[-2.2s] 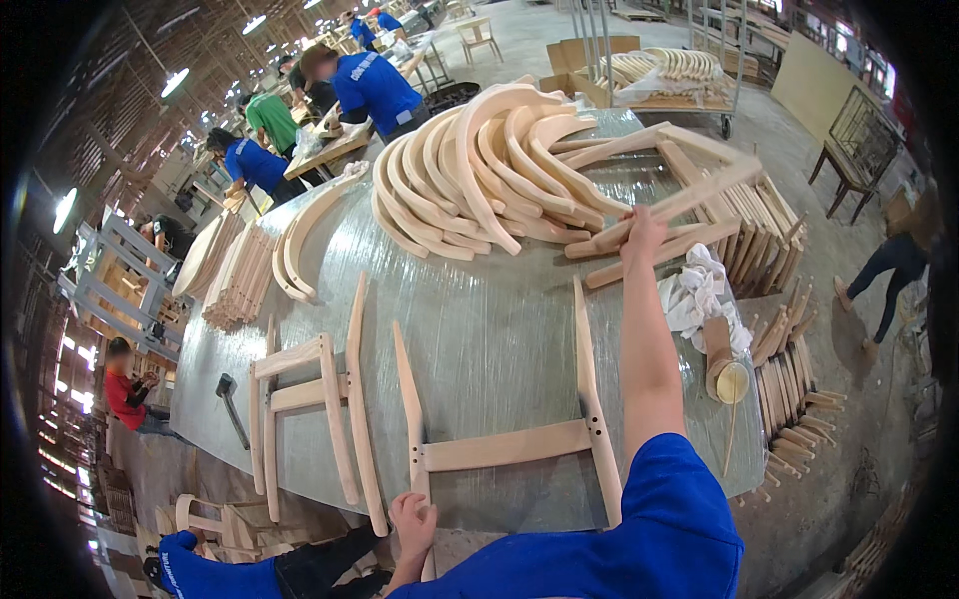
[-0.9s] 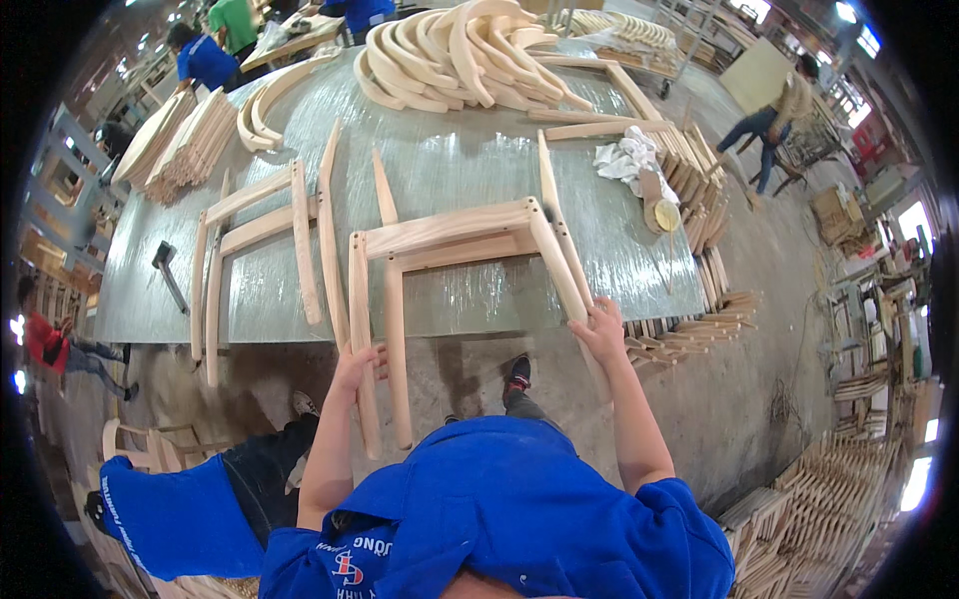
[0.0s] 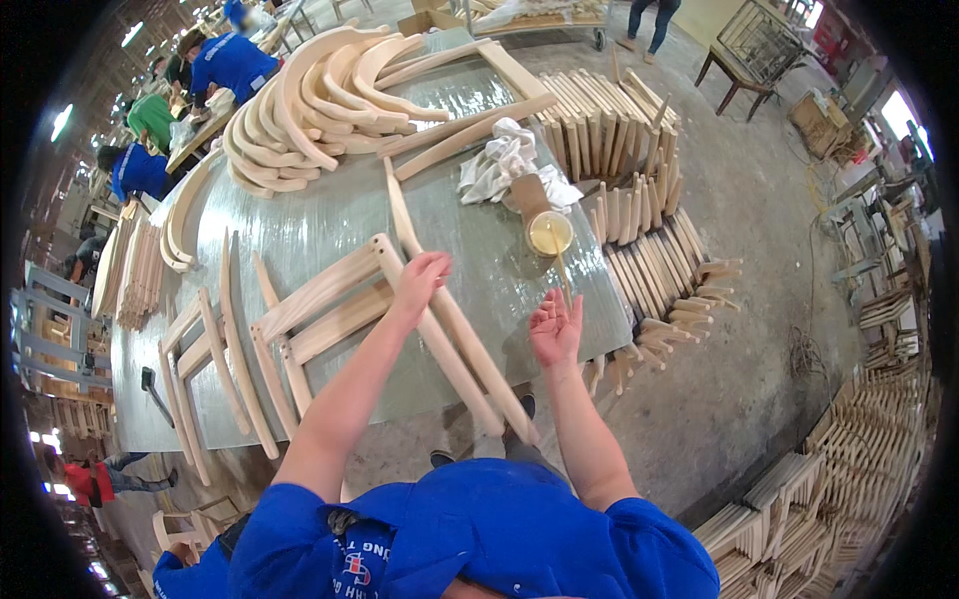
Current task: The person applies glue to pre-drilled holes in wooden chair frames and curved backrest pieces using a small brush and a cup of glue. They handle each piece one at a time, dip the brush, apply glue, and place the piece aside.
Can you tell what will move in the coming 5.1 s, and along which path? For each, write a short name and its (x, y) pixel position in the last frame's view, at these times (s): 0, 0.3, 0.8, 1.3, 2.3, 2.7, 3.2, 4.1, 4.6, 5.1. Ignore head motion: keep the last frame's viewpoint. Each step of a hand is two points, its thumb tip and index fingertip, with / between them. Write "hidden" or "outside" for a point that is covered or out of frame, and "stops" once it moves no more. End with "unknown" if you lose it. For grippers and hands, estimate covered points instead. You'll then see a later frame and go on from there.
glue cup with cardboard tab: (550, 234) (547, 235) (482, 283) (293, 391) (249, 372) (262, 421) (270, 430) (277, 436) (280, 434) (285, 439)
thin wooden glue brush: (562, 267) (591, 253) (515, 248) (318, 337) (267, 308) (232, 311) (230, 311) (232, 313) (228, 321) (239, 322)
left hand: (438, 263)/(442, 260) (527, 211)/(525, 221) (451, 266)/(459, 267) (286, 375)/(292, 364) (251, 380)/(259, 376) (262, 429)/(267, 422) (270, 438)/(274, 431) (276, 445)/(281, 442) stops
right hand: (576, 296)/(555, 287) (603, 264)/(598, 257) (505, 245)/(515, 248) (300, 333)/(315, 338) (260, 296)/(267, 302) (224, 323)/(232, 317) (222, 322)/(229, 314) (226, 322)/(230, 316) (224, 337)/(230, 328) (231, 331)/(239, 323)

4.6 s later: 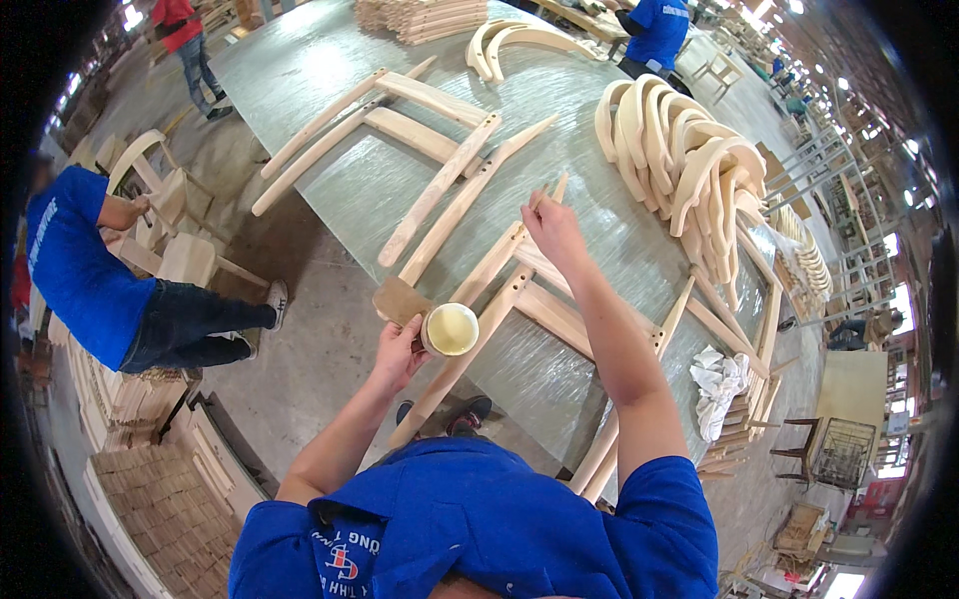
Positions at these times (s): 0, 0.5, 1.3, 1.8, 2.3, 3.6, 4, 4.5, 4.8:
glue cup with cardboard tab: (450, 331) (448, 339) (453, 349) (446, 310) (467, 304) (439, 316) (441, 319) stops
thin wooden glue brush: (536, 205) (532, 214) (548, 287) (557, 291) (550, 320) (551, 270) (560, 265) (550, 256) (550, 267)
left hand: (417, 316)/(420, 314) (414, 322)/(419, 323) (422, 329)/(425, 333) (411, 297)/(414, 294) (431, 286)/(439, 285) (406, 306)/(413, 304) stops
right hand: (522, 210)/(531, 211) (525, 212)/(533, 216) (560, 275)/(557, 274) (567, 287)/(562, 289) (568, 316)/(561, 319) (543, 271)/(549, 276) (549, 264)/(556, 268) (542, 256)/(547, 256) (551, 261)/(556, 267)

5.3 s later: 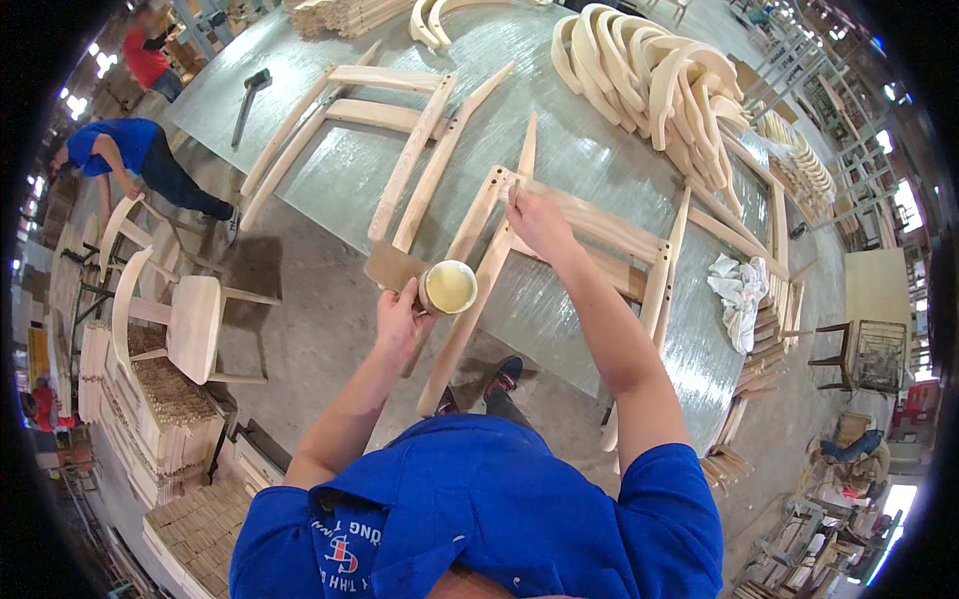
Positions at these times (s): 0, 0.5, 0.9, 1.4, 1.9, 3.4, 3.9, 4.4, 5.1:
glue cup with cardboard tab: (448, 289) (444, 295) (456, 293) (457, 296) (550, 289) (598, 318) (585, 325) (576, 335) (586, 342)
thin wooden glue brush: (514, 196) (565, 215) (557, 257) (564, 270) (630, 298) (698, 246) (701, 233) (690, 220) (688, 231)
left hand: (412, 280)/(419, 276) (408, 286)/(416, 283) (421, 283)/(427, 281) (421, 283)/(427, 279) (513, 267)/(520, 263) (573, 306)/(575, 304) (559, 314)/(563, 314) (549, 324)/(553, 322) (558, 331)/(563, 328)
right hand: (508, 205)/(515, 203) (557, 210)/(554, 218) (563, 250)/(562, 250) (572, 261)/(569, 263) (625, 291)/(622, 297) (694, 243)/(699, 246) (695, 230)/(700, 233) (683, 222)/(687, 221) (681, 231)/(683, 231)

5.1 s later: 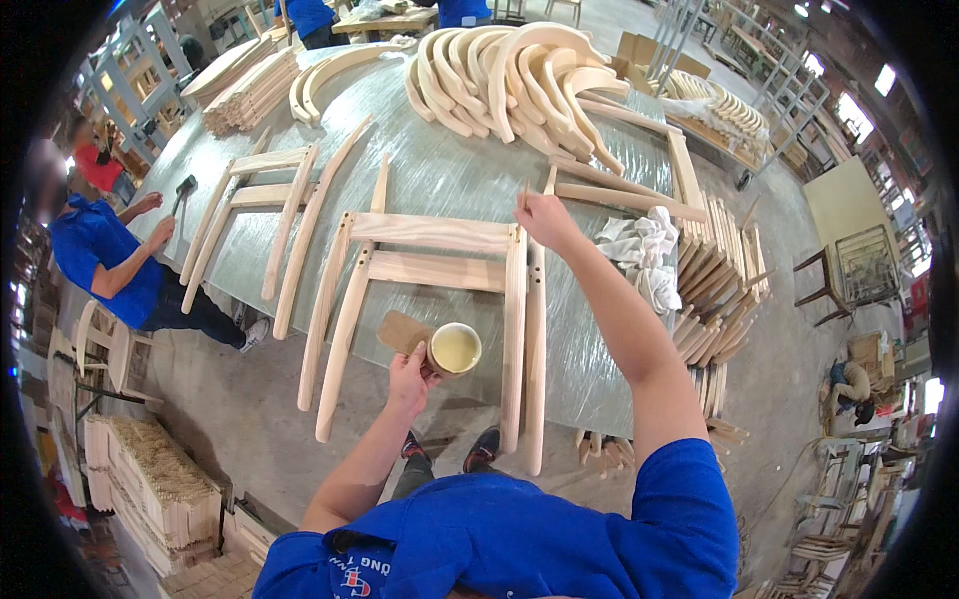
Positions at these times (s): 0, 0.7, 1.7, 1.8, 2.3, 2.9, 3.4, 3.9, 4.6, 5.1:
glue cup with cardboard tab: (454, 349) (459, 360) (462, 347) (469, 325) (489, 304) (496, 298) (466, 329) (462, 335) (461, 340) (472, 345)
thin wooden glue brush: (523, 207) (552, 222) (569, 247) (562, 258) (563, 284) (588, 260) (563, 249) (557, 242) (546, 239) (541, 251)
left hand: (419, 344)/(427, 341) (422, 351)/(429, 349) (422, 342)/(429, 337) (424, 320)/(427, 315) (450, 298)/(454, 294) (461, 292)/(464, 292) (433, 325)/(442, 324) (429, 332)/(437, 329) (425, 337)/(432, 334) (433, 340)/(441, 339)
right hand: (513, 209)/(520, 209) (558, 210)/(559, 217) (575, 241)/(577, 244) (558, 252)/(560, 256) (575, 274)/(572, 277) (596, 249)/(596, 258) (556, 248)/(566, 251) (553, 239)/(563, 240) (540, 239)/(547, 240) (536, 254)/(544, 253)

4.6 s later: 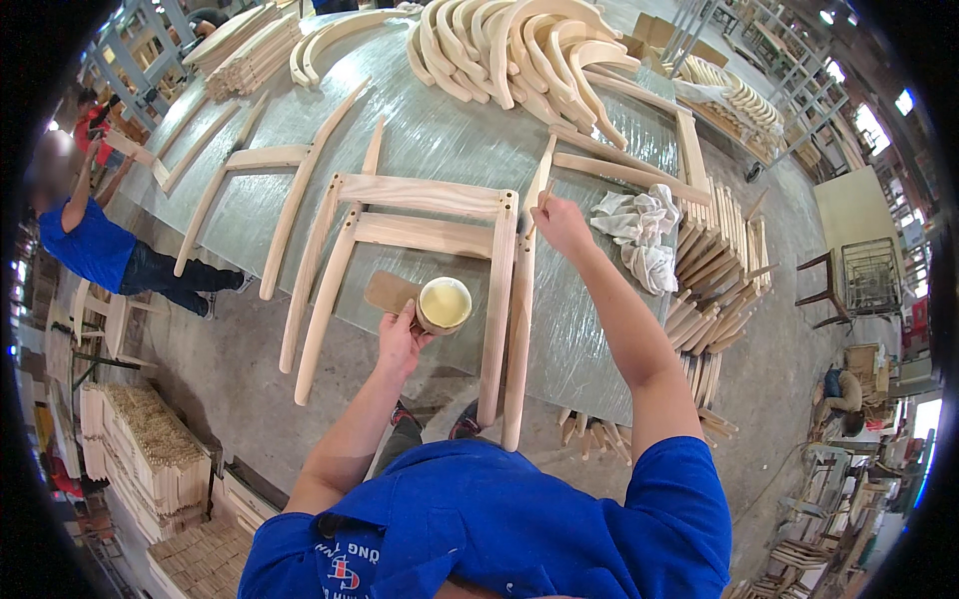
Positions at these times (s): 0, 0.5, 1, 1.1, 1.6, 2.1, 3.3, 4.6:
U-shaped wooden chair leg frame: (423, 195) (423, 195) (423, 195) (423, 195) (423, 195) (423, 195) (423, 195) (318, 156)
H-shaped wooden chair frame: (429, 235) (429, 235) (429, 235) (429, 235) (429, 235) (429, 235) (429, 235) (324, 190)
H-shaped wooden chair frame: (268, 157) (268, 157) (268, 157) (268, 157) (268, 157) (268, 157) (268, 156) (242, 149)
glue cup with cardboard tab: (444, 305) (453, 311) (451, 315) (450, 314) (454, 314) (584, 291) (629, 282) (629, 282)
thin wooden glue brush: (541, 207) (534, 219) (577, 231) (582, 242) (579, 259) (644, 312) (608, 328) (608, 328)
left hand: (410, 300)/(417, 298) (417, 304)/(426, 303) (415, 308)/(423, 305) (415, 307)/(423, 306) (418, 305)/(427, 303) (564, 261)/(562, 267) (276, 267)/(262, 247) (256, 220)/(253, 204)
right hand: (535, 206)/(542, 208) (529, 222)/(537, 221) (572, 222)/(573, 230) (581, 233)/(581, 239) (581, 252)/(581, 257) (651, 325)/(650, 321) (535, 381)/(550, 358) (397, 309)/(406, 300)

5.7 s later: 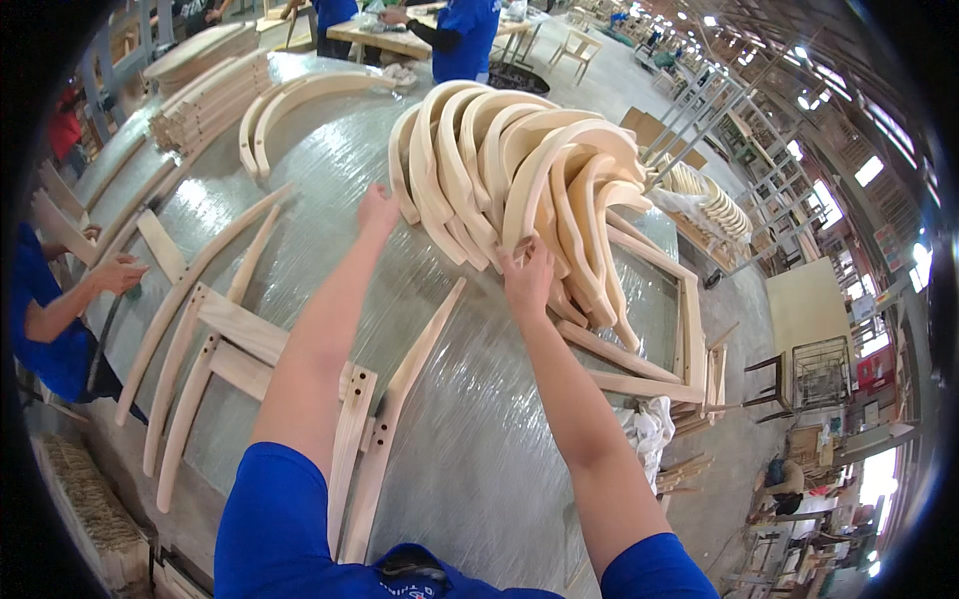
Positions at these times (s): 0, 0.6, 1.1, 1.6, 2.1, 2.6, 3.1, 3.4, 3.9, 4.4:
U-shaped wooden chair leg frame: (270, 338) (270, 338) (270, 338) (270, 338) (270, 338) (270, 338) (253, 346) (246, 336) (223, 269) (233, 264)
H-shaped wooden chair frame: (267, 383) (267, 383) (267, 383) (267, 383) (267, 383) (267, 383) (260, 393) (255, 384) (226, 322) (228, 316)
curved wooden backrest: (542, 157) (649, 143) (791, 326) (554, 543) (537, 508) (536, 582) stops
curved wooden backrest: (399, 147) (373, 125) (304, 76) (110, 165) (436, 580) (649, 544) (614, 516) (605, 502) (611, 514) (600, 514)
left hand: (391, 192)/(374, 184) (372, 169)/(360, 161) (263, 177)/(240, 159) (159, 408)/(154, 357) outside/(353, 591) outside (359, 505)/(336, 482) (364, 495)/(337, 471) (283, 439)/(265, 409) (292, 429)/(270, 400)
right hand: (503, 249)/(527, 241) (655, 211)/(656, 220) (753, 496)/(733, 480) outside (542, 594)/outside outside/(583, 584) (591, 597)/(617, 563) (580, 591)/(608, 561) outside/(617, 581) (581, 590)/(607, 562)

